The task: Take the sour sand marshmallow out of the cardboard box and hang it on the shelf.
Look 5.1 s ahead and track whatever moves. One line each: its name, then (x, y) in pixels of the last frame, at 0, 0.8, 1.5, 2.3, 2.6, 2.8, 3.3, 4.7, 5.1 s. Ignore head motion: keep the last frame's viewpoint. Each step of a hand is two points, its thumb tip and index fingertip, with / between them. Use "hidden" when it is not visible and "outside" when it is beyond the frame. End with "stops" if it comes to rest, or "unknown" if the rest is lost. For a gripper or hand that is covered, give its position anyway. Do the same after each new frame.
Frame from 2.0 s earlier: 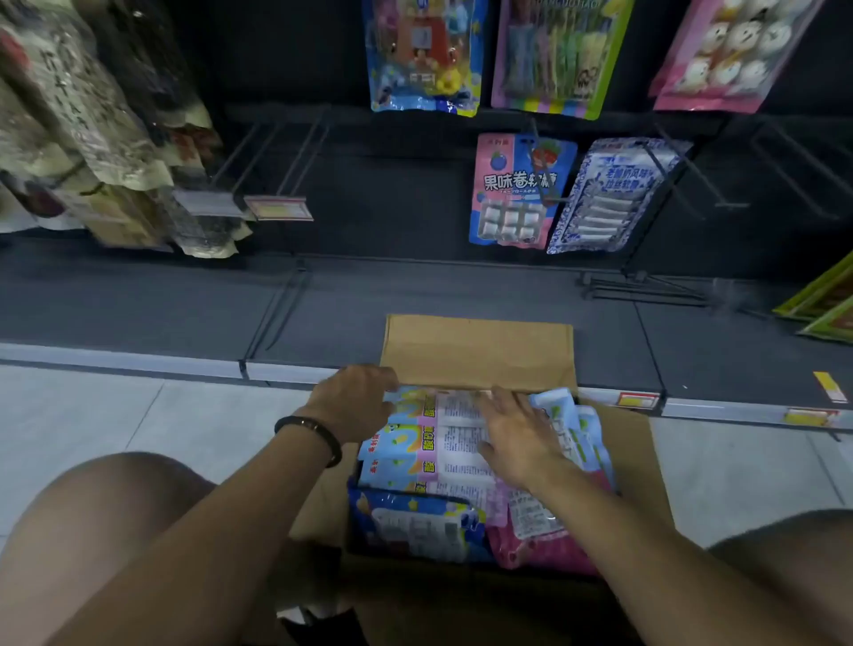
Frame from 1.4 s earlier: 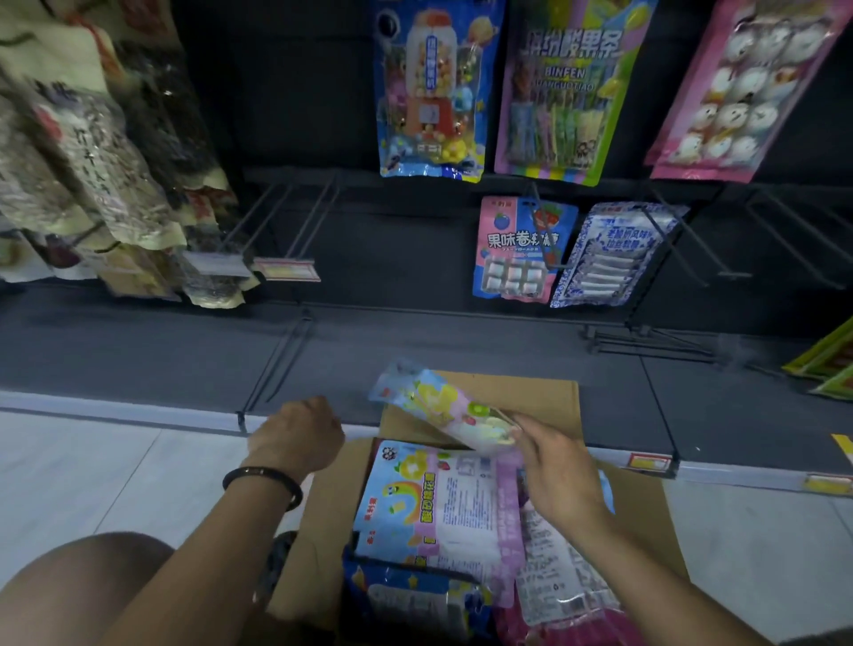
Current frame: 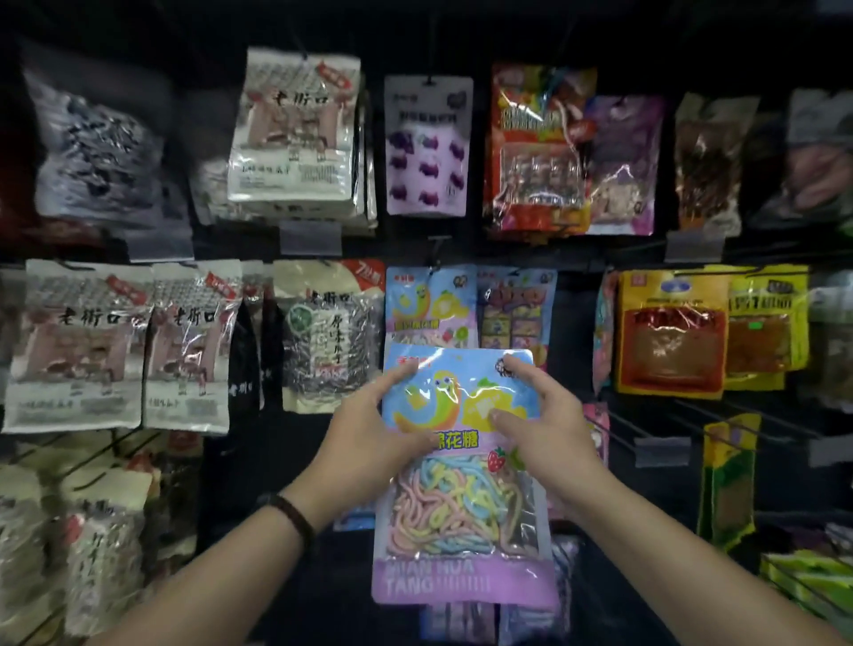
blue and lilac marshmallow bag: (461, 476) (436, 349) (425, 335) (434, 345) stops
blue and lilac marshmallow bag: outside outside outside outside outside outside outside outside (465, 537)
left hand: (438, 440)/(420, 366) (420, 335)/(394, 272) (412, 368)/(398, 329) outside outside outside outside outside/(380, 602) (421, 495)/(407, 424)
right hand: (493, 411)/(500, 360) (466, 315)/(471, 274) (456, 329)/(463, 276) outside outside outside outside outside/(500, 596) (479, 483)/(504, 413)

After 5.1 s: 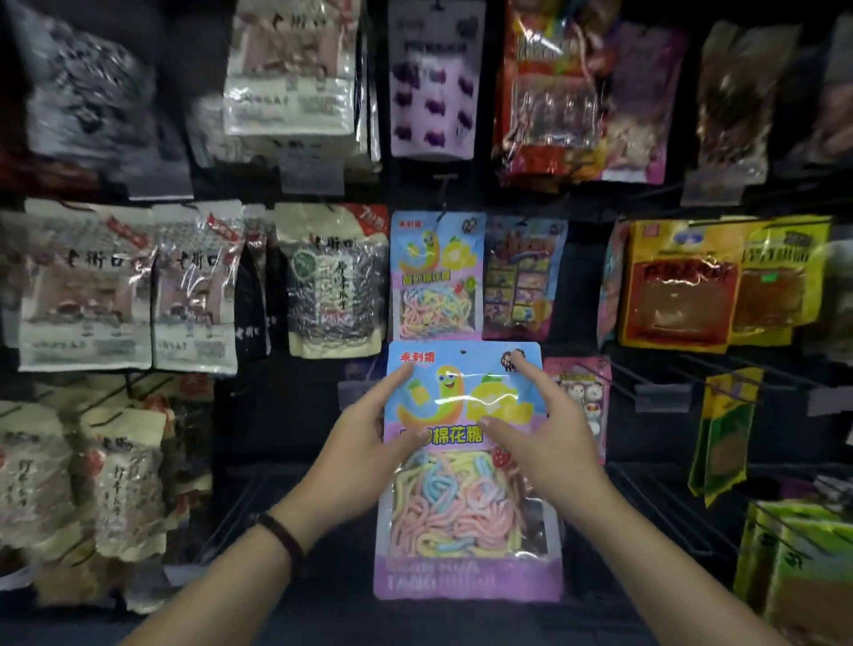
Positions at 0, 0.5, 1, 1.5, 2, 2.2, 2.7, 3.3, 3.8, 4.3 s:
blue and lilac marshmallow bag: (467, 469) (457, 299) (445, 302) (437, 290) (435, 320) stops
left hand: (425, 427)/(412, 362) (422, 278)/(415, 206) (412, 288)/(407, 225) (417, 304)/(408, 267) (400, 572)/(399, 546) outside outside outside outside outside
right hand: (481, 418)/(508, 353) (478, 267)/(491, 205) (459, 278)/(472, 218) (457, 294)/(466, 241) (426, 555)/(425, 516) outside outside outside outside outside/(487, 626)

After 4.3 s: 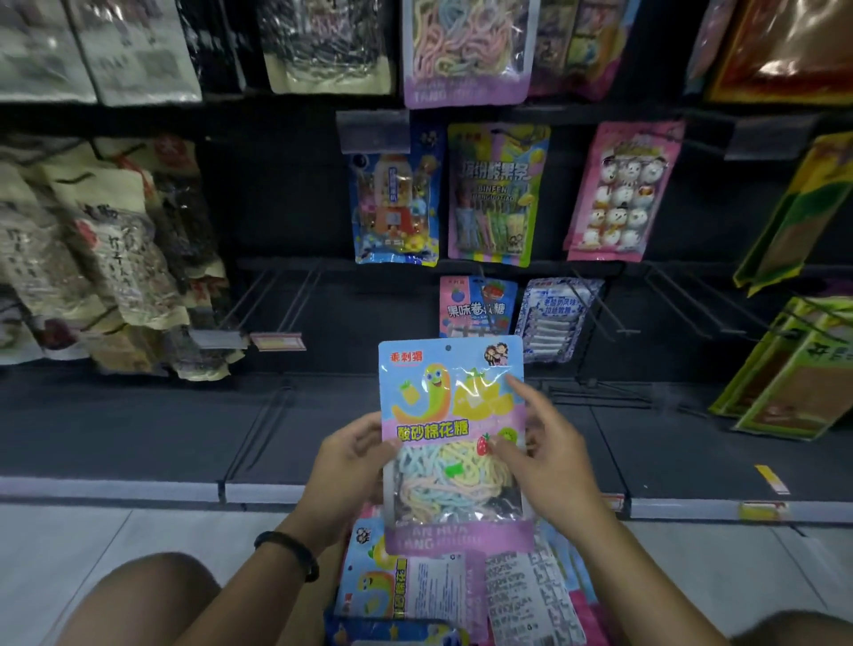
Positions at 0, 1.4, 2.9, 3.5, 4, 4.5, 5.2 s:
blue and lilac marshmallow bag: (453, 444) outside (469, 44) stops
blue and lilac marshmallow bag: (411, 582) (411, 582) (411, 582) (411, 582) (406, 567) (434, 506) (430, 453)
left hand: (399, 440)/(408, 415) outside (403, 412)/(411, 416) (393, 561)/(393, 540) (400, 539)/(396, 518) (395, 520)/(387, 511) (411, 448)/(420, 435)
right hand: (490, 437)/(507, 374) outside (456, 391)/(443, 387) (449, 569)/(455, 527) (437, 602)/(456, 525) (470, 522)/(474, 512) (459, 479)/(457, 420)

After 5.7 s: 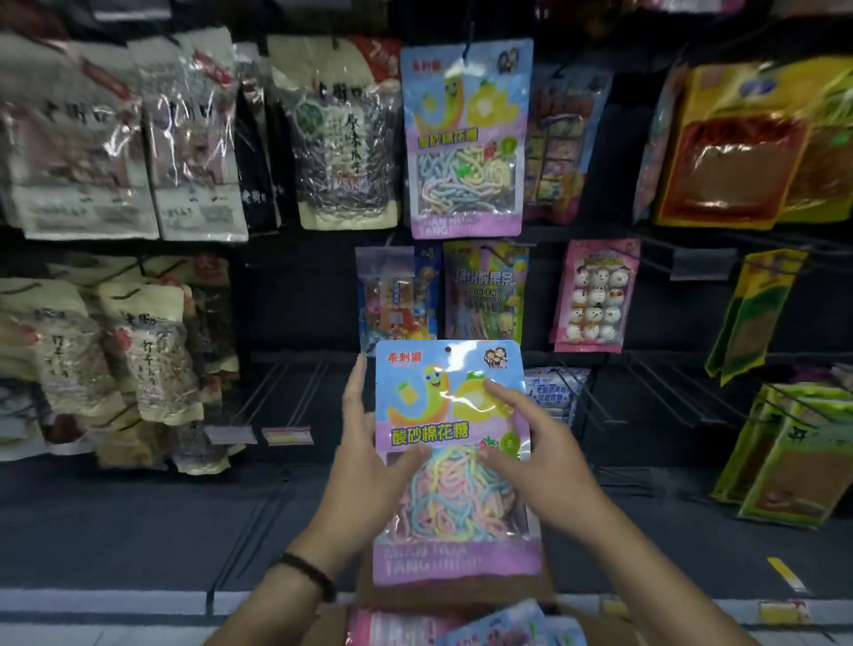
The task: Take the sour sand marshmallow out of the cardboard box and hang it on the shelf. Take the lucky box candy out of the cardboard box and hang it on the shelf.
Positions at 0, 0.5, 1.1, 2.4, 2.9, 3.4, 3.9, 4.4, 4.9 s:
blue and lilac marshmallow bag: (453, 459) (482, 231) (476, 164) (459, 165) stops
blue and pink lucky box candy bag: (504, 629) (504, 629) (504, 629) (504, 629) (504, 629) outside (503, 597) (513, 587) (590, 355)
left hand: (426, 451)/(372, 366) (459, 215)/(445, 115) (455, 136)/(443, 44) (458, 458)/(462, 453) outside outside (494, 603)/(481, 565) (449, 553)/(458, 538) (534, 366)/(525, 279)
right hand: (483, 451)/(484, 387) (491, 201)/(517, 120) (488, 118)/(506, 46) (515, 422)/(512, 410) outside outside (519, 604)/(504, 588) (519, 555)/(530, 496) (594, 359)/(621, 286)

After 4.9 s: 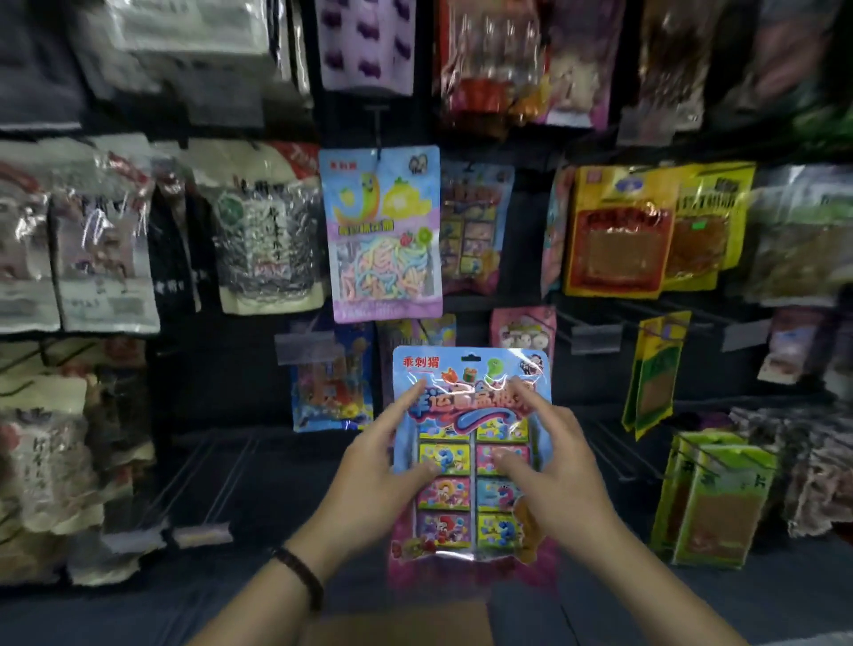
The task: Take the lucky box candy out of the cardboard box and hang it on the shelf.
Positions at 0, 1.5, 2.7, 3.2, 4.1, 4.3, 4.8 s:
blue and pink lucky box candy bag: (472, 466) (480, 244) hidden hidden hidden (480, 208) (480, 208)
blue and pink lucky box candy bag: outside outside outside outside outside outside (464, 550)
left hand: (441, 461)/(427, 377) (452, 248)/(449, 184) outside outside outside outside (425, 534)/(407, 466)
right hand: (498, 448)/(516, 379) (499, 239)/(516, 175) outside outside outside outside/(465, 621) (488, 541)/(504, 473)

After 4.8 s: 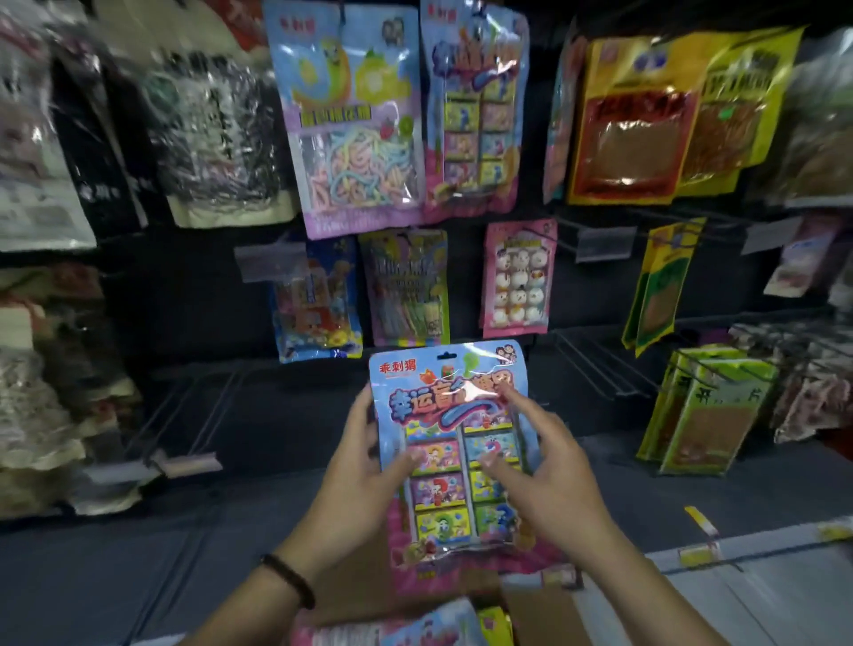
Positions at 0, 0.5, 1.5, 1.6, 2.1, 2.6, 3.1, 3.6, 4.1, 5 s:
blue and pink lucky box candy bag: (460, 464) (499, 232) (467, 170) (467, 166) (475, 165) stops
blue and pink lucky box candy bag: (440, 629) (440, 629) (440, 629) (440, 629) (440, 629) (440, 629) outside outside (420, 617) (415, 520)
left hand: (418, 448)/(396, 381) (473, 173)/(440, 64) (454, 111)/(438, 30) (449, 117)/(439, 41) (439, 215)/(440, 214) (385, 591)/(395, 601) outside outside/(390, 643) (425, 631)/(417, 567) (396, 475)/(383, 425)
right hand: (485, 453)/(502, 384) (529, 162)/(560, 88) (496, 128)/(523, 38) (494, 134)/(520, 46) (487, 207)/(492, 195) (479, 557)/(478, 560) outside outside (447, 632)/(457, 607) (469, 486)/(490, 412)

